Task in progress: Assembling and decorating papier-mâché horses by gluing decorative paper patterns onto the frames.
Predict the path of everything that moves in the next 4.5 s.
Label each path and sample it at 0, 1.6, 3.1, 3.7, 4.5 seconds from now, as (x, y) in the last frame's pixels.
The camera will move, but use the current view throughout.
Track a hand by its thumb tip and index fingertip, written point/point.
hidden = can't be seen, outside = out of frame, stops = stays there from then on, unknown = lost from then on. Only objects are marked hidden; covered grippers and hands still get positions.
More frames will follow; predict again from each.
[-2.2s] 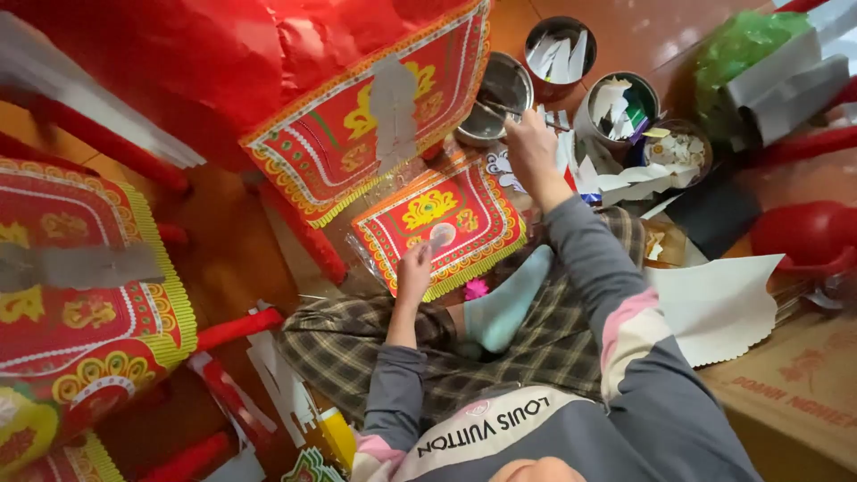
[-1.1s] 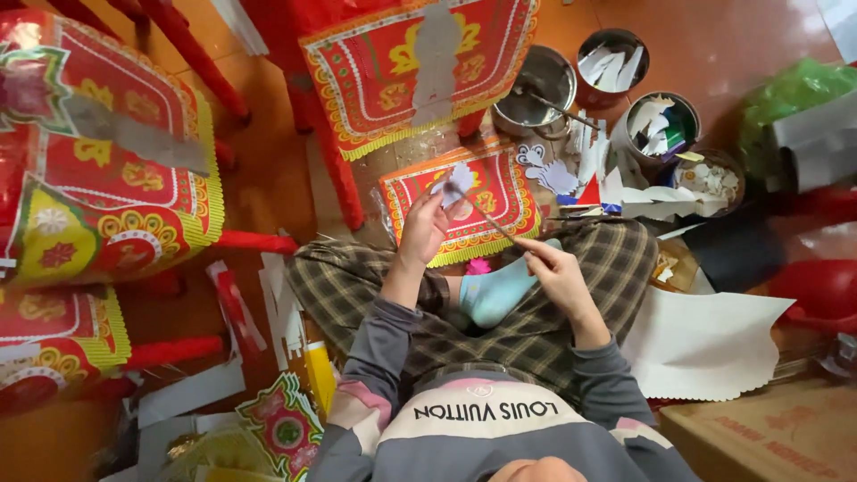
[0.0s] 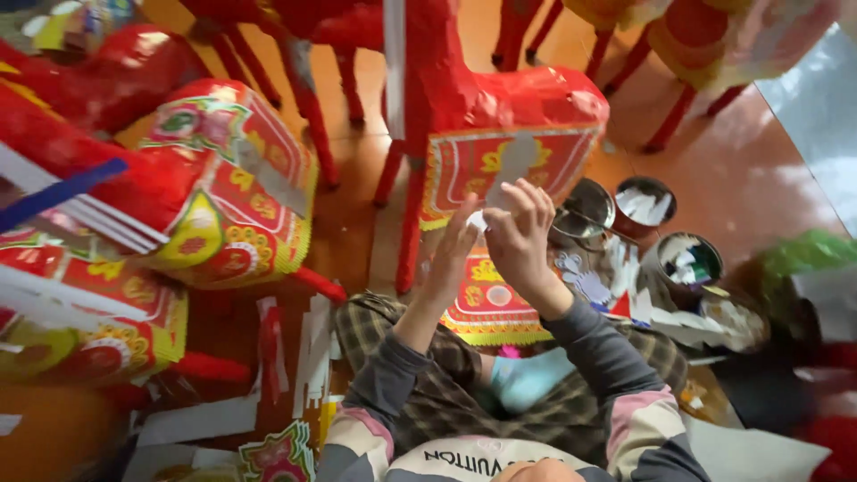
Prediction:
red papier-mâché horse: (482, 114) (482, 114) (431, 131) (455, 144) (447, 138)
wooden glue brush: hidden hidden (577, 202) (640, 34) outside
wooden glue brush: hidden hidden (592, 196) (649, 18) outside
wing-shaped paper cutout: (478, 218) hidden outside stops
left hand: (477, 235)/(472, 198) (339, 69)/(282, 28) (429, 236)/(406, 218) (417, 239)/(402, 233) (411, 239)/(400, 235)

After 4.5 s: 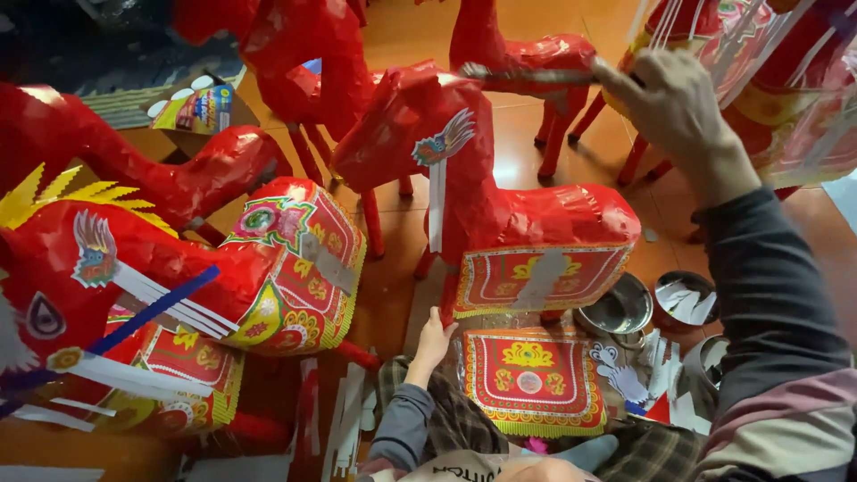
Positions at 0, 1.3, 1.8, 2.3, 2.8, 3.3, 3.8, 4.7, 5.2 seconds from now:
red papier-mâché horse: (495, 225) (483, 224) (486, 225) (488, 223) (483, 224) (483, 227) (501, 230) (523, 252) (523, 252)
wooden glue brush: (542, 76) (529, 101) (549, 163) (522, 188) (529, 167) (532, 216) (573, 271) (624, 339) (624, 339)
wooden glue brush: (542, 72) (532, 99) (552, 161) (527, 187) (532, 165) (535, 214) (578, 270) (632, 338) (632, 338)
left hand: (455, 322)/(445, 316) (458, 325)/(442, 308) (462, 324)/(440, 306) (465, 325)/(442, 307) (467, 326)/(447, 308) (463, 327)/(450, 311) (461, 325)/(441, 309) (332, 447)/(329, 457) (362, 472)/(350, 465)
right hand: (627, 65)/(593, 61) (572, 165)/(564, 134) (580, 220)/(572, 191) (566, 245)/(560, 219) (552, 192)/(547, 162) (571, 261)/(564, 234) (584, 314)/(585, 288) (566, 374)/(569, 379) (520, 382)/(523, 391)

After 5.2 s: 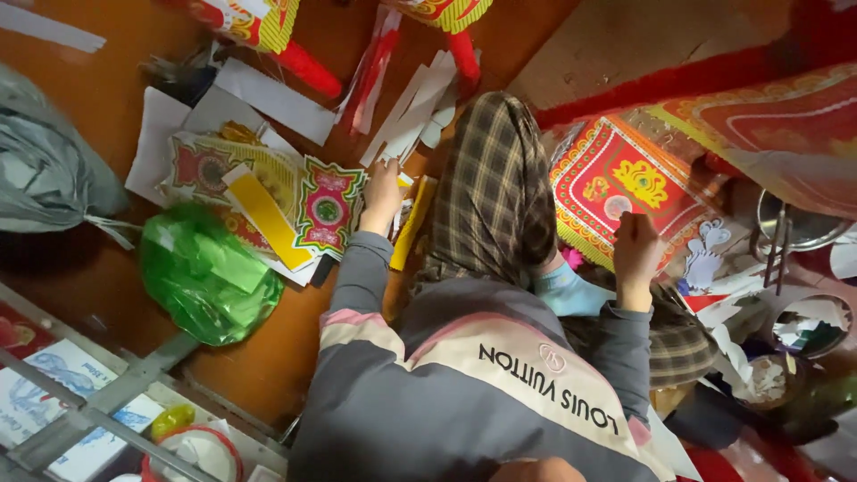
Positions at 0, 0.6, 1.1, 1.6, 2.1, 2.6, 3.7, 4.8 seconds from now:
yellow fringed paper mane: (399, 194) (513, 165) (711, 237) (694, 231) (687, 225) (642, 261) outside outside
yellow paper strips with white backing: (400, 198) (522, 172) (742, 255) (732, 241) (714, 168) (396, 230) (422, 235) (422, 235)
left hand: (408, 188)/(399, 174) (495, 175)/(501, 171) (674, 226)/(700, 214) (664, 240)/(653, 226) (637, 144)/(631, 150) (375, 195)/(377, 190) outside outside
right hand: (629, 218)/(623, 228) (561, 228)/(563, 212) (682, 237)/(689, 239) (677, 238)/(680, 242) (654, 236)/(661, 240) (644, 248)/(644, 221) outside outside

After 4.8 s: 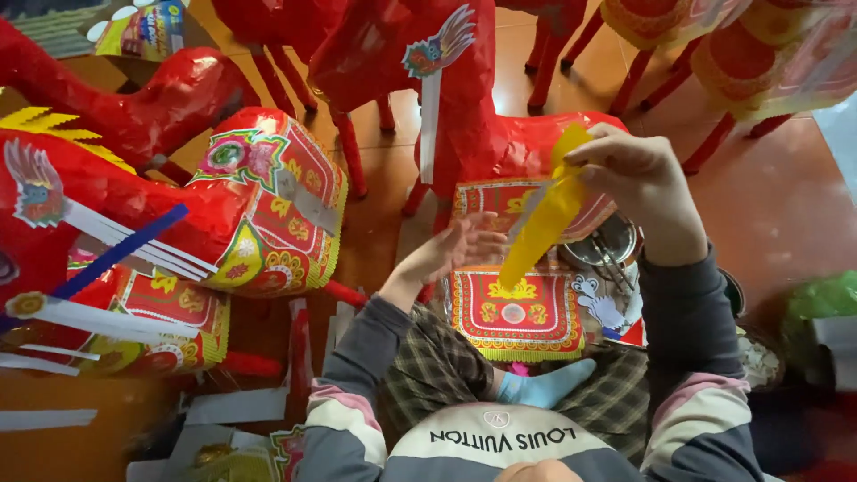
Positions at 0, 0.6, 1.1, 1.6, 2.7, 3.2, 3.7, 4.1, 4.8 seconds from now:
yellow fringed paper mane: (546, 212) (582, 193) (575, 197) (542, 183) outside outside outside outside outside
left hand: (456, 220)/(497, 216) (505, 223)/(510, 206) (510, 236)/(518, 219) (450, 206)/(440, 171) outside outside outside outside outside
right hand: (566, 181)/(563, 167) (614, 175)/(612, 162) (618, 174)/(616, 163) (628, 155)/(627, 142) outside outside outside (530, 42)/(524, 37) (510, 59)/(503, 60)

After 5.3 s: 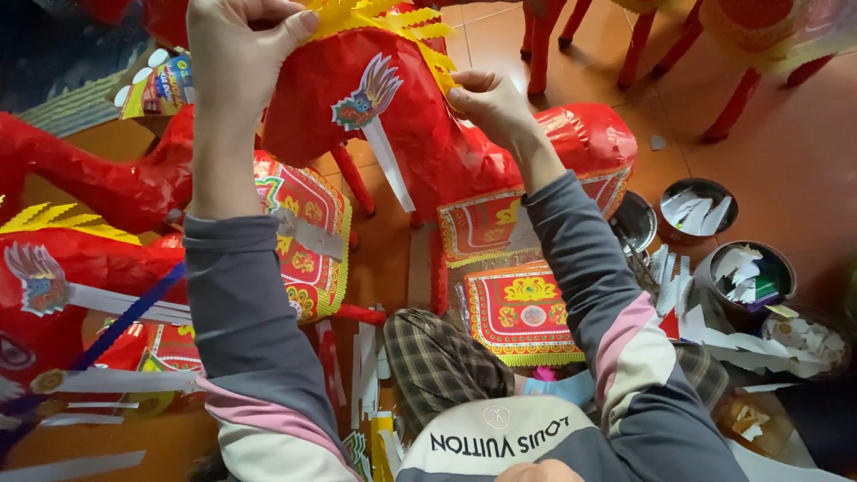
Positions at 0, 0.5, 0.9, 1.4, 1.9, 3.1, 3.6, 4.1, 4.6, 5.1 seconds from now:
red papier-mâché horse: (465, 171) (465, 171) (465, 171) (465, 171) (465, 171) (465, 171) (485, 168) (524, 149) (456, 131) (368, 185)
yellow fringed paper mane: (391, 21) (389, 20) (390, 17) (393, 16) (395, 16) (398, 27) (476, 46) stops
left hand: (310, 14)/(303, 1) (308, 17)/(305, 9) (310, 19)/(306, 15) (311, 18)/(308, 10) (313, 22)/(306, 17) (296, 37)/(280, 13) (446, 287)/(428, 258) (452, 284)/(451, 263) (478, 314)/(473, 274) (401, 280)/(365, 270)
right hand: (452, 91)/(443, 82) (452, 93)/(437, 89) (449, 103)/(437, 102) (443, 83)/(437, 48) (451, 110)/(443, 84) (488, 148)/(492, 122) (476, 306)/(472, 295) (415, 184)/(450, 169) (389, 195)/(408, 181) (438, 254)/(431, 247)

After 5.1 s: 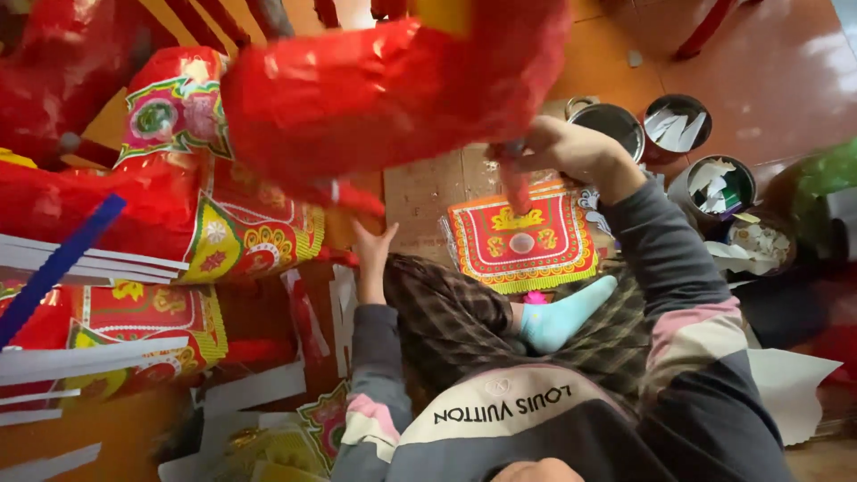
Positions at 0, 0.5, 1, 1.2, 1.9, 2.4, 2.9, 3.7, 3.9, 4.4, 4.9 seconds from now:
red papier-mâché horse: (402, 87) (474, 107) (469, 101) (468, 91) (468, 84) (469, 85) (475, 88) (446, 99) (446, 99) (458, 89) (508, 63)
wooden glue brush: (620, 171) (614, 162) (607, 154) (610, 153) (587, 154) outside (692, 6) (615, 145) (614, 148) (588, 158) hidden
wooden glue brush: (634, 173) (634, 173) (634, 173) (634, 173) (634, 173) (634, 173) (630, 165) (623, 153) (622, 151) (598, 153) hidden
left hand: (395, 219)/(348, 210) (444, 223)/(423, 215) (445, 222)/(418, 210) (445, 225)/(421, 216) (443, 226)/(423, 217) (444, 230)/(424, 218) (444, 230)/(422, 219) (418, 228)/(405, 220) (420, 228)/(410, 218) (435, 225)/(408, 204) (443, 224)/(423, 207)
right hand: (495, 173)/(486, 165) (557, 144)/(558, 127) (612, 154)/(609, 151) (616, 178)/(614, 165) (602, 179)/(593, 174) (689, 97)/(696, 69) (669, 110)/(666, 87) (629, 155)/(633, 152) (622, 182)/(624, 168) (594, 187)/(589, 179) (564, 204)/(566, 181)

